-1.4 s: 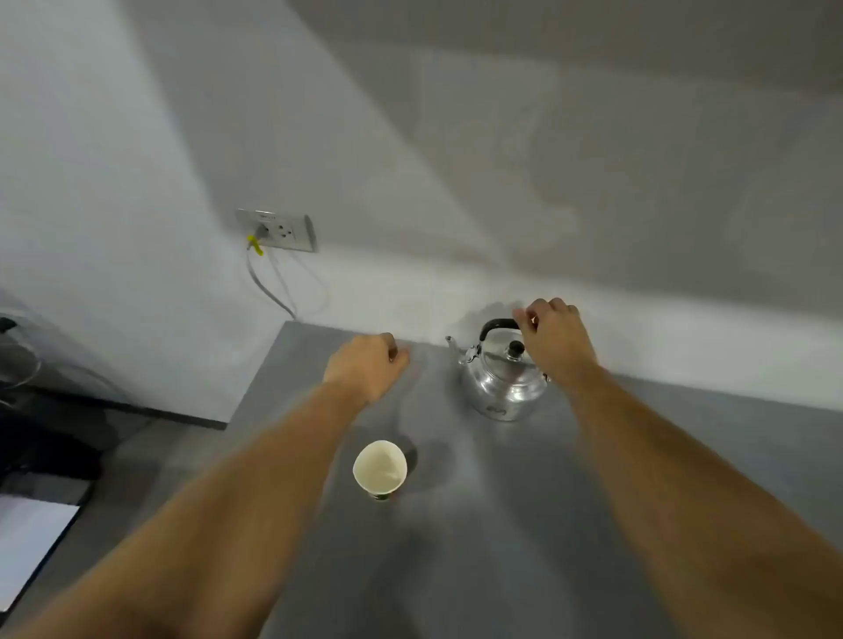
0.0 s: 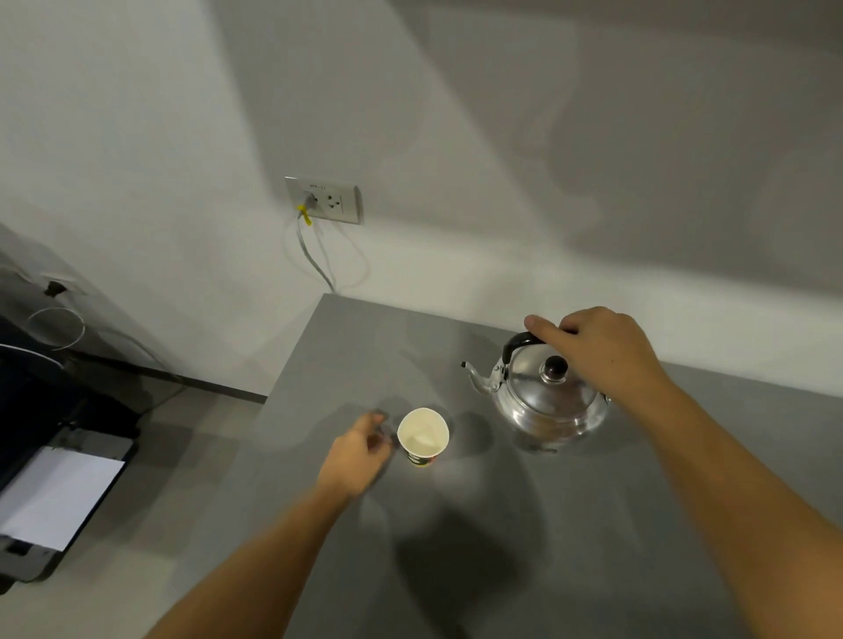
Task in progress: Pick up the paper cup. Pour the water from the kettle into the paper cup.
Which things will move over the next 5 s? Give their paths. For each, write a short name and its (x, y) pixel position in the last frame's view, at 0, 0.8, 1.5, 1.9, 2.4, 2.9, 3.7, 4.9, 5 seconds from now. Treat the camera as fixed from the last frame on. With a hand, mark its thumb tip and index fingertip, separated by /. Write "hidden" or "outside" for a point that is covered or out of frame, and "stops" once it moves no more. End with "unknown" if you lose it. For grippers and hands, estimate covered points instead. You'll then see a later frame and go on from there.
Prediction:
silver metal kettle: (549, 395) (518, 449) (521, 441) (524, 436) (525, 427) (525, 421) (524, 418) (521, 441) (521, 444)
left hand: (390, 441)/(385, 423) (437, 470)/(420, 420) (438, 465)/(423, 420) stops
right hand: (529, 316)/(574, 360) (455, 381)/(507, 406) (437, 381)/(483, 392) (434, 382)/(481, 394) (434, 381)/(478, 391) (435, 378)/(475, 387) (434, 377)/(473, 384) (472, 379)/(529, 404) (477, 382)/(539, 405)

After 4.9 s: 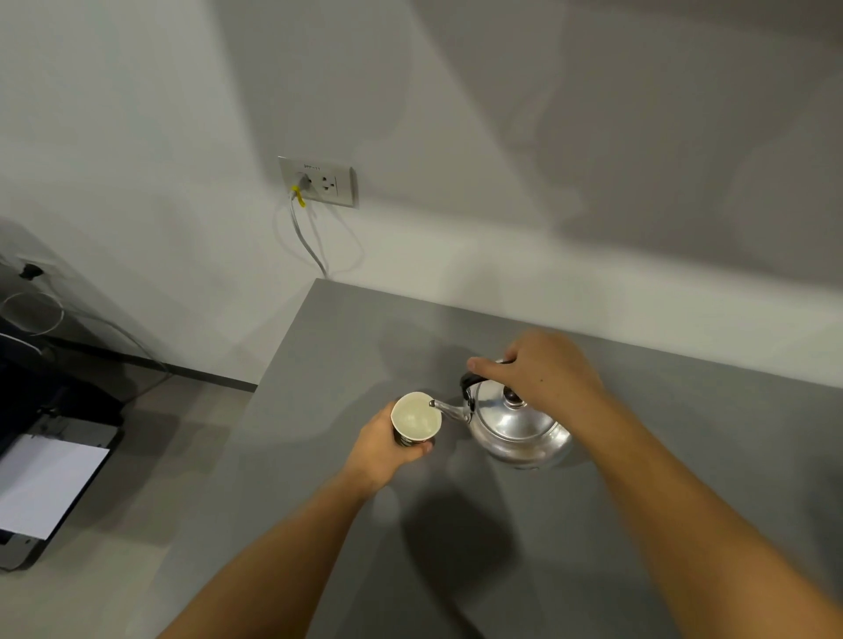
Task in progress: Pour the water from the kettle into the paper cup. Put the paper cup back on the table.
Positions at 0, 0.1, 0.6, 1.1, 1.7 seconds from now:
silver metal kettle: (518, 422) (518, 425) (532, 453) (557, 453) (551, 350)
left hand: (432, 450)/(418, 408) (432, 452)/(419, 410) (436, 450)/(416, 406) (433, 408)/(424, 399) (443, 331)/(428, 361)
right hand: (470, 361)/(527, 385) (475, 364)/(536, 386) (505, 378)/(562, 411) (561, 367)/(596, 421) (565, 282)/(581, 325)

